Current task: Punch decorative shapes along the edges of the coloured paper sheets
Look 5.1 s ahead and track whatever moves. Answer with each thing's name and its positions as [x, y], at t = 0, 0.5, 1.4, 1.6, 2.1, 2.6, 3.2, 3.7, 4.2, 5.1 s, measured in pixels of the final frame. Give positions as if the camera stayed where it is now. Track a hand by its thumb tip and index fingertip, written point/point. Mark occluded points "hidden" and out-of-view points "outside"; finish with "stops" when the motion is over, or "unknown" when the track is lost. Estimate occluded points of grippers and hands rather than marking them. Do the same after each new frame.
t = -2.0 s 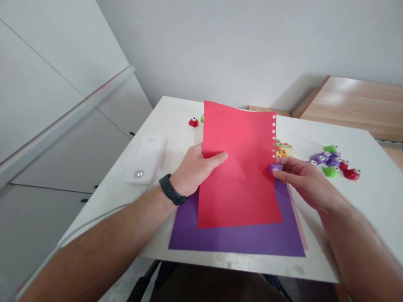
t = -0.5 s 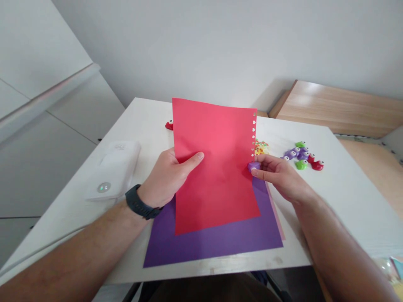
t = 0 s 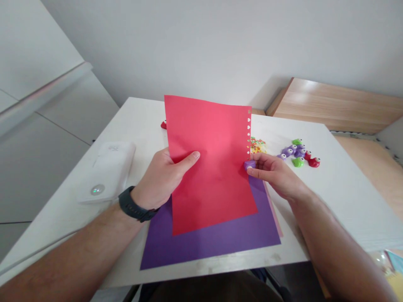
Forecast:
purple craft punch: [251, 165] [253, 164] [253, 163] [253, 163] [253, 162] [254, 162] [259, 160] [267, 154] [262, 155] [266, 150]
right hand: [247, 171]/[246, 162] [246, 171]/[246, 163] [247, 168]/[246, 161] [247, 167]/[246, 161] [245, 168]/[245, 161] [245, 168]/[245, 161] [249, 164]/[248, 157] [259, 154]/[256, 150] [257, 155]/[255, 151] [262, 150]/[262, 149]

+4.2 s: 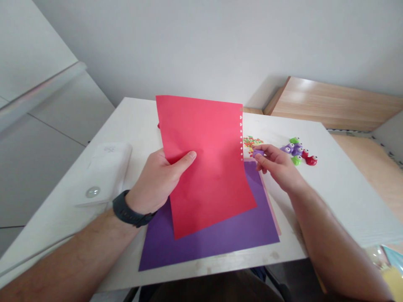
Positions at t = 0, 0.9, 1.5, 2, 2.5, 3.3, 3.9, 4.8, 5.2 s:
red paper sheet: [205, 164] [205, 163] [205, 164] [205, 164] [208, 173] [208, 177] [208, 182] [210, 190] [209, 197]
purple craft punch: [258, 154] [263, 149] [257, 153] [259, 155] [267, 161] [265, 159] [286, 151] stops
left hand: [201, 154]/[199, 143] [200, 152]/[199, 145] [200, 152]/[199, 143] [199, 152]/[198, 143] [199, 152]/[201, 147] [198, 154]/[201, 151] [200, 155]/[203, 153] stops
right hand: [255, 155]/[253, 150] [260, 149]/[260, 148] [256, 153]/[254, 151] [253, 158]/[253, 153] [261, 163]/[261, 162] [263, 159]/[261, 162] [267, 149]/[267, 153] [167, 121]/[169, 114] [160, 126]/[161, 123]

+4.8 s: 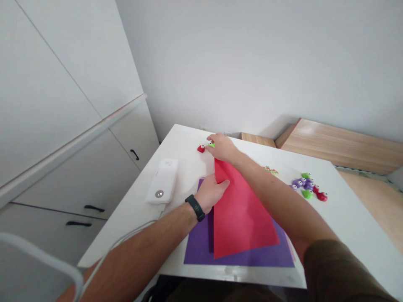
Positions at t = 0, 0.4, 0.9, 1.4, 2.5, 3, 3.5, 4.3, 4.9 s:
red paper sheet: [239, 206] [238, 211] [238, 195] [239, 188] [238, 186] stops
red craft punch: [201, 148] [199, 150] [249, 149] [276, 177] [273, 180] [269, 182] stops
left hand: [235, 180]/[236, 177] [235, 180]/[236, 177] [233, 179]/[235, 174] [235, 174]/[231, 167] [233, 171]/[230, 165] stops
right hand: [207, 146]/[208, 141] [199, 148]/[199, 146] [245, 150]/[246, 144] [273, 181]/[271, 174] [271, 180]/[270, 177] [267, 183]/[265, 180] [269, 181]/[265, 180] [267, 182]/[263, 181] [266, 182]/[262, 182]

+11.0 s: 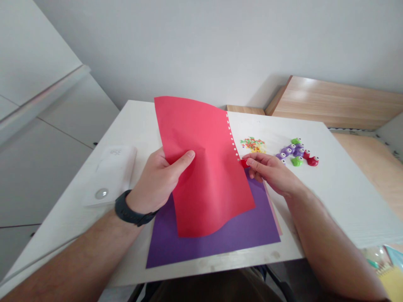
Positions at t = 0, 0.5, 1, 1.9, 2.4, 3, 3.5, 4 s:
red paper sheet: [205, 163] [204, 162] [204, 162] [204, 166] [206, 174] [207, 182] [210, 182] [206, 169]
left hand: [199, 151]/[199, 143] [198, 150]/[198, 143] [198, 149]/[198, 143] [190, 148]/[189, 142] [192, 154]/[190, 147] [191, 158]/[196, 151] [196, 162]/[202, 154] [194, 156]/[195, 147]

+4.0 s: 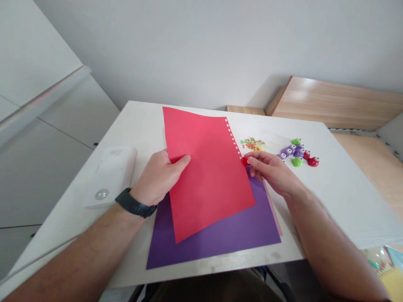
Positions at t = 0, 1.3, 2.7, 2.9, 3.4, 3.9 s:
red paper sheet: [207, 169] [203, 161] [203, 159] stops

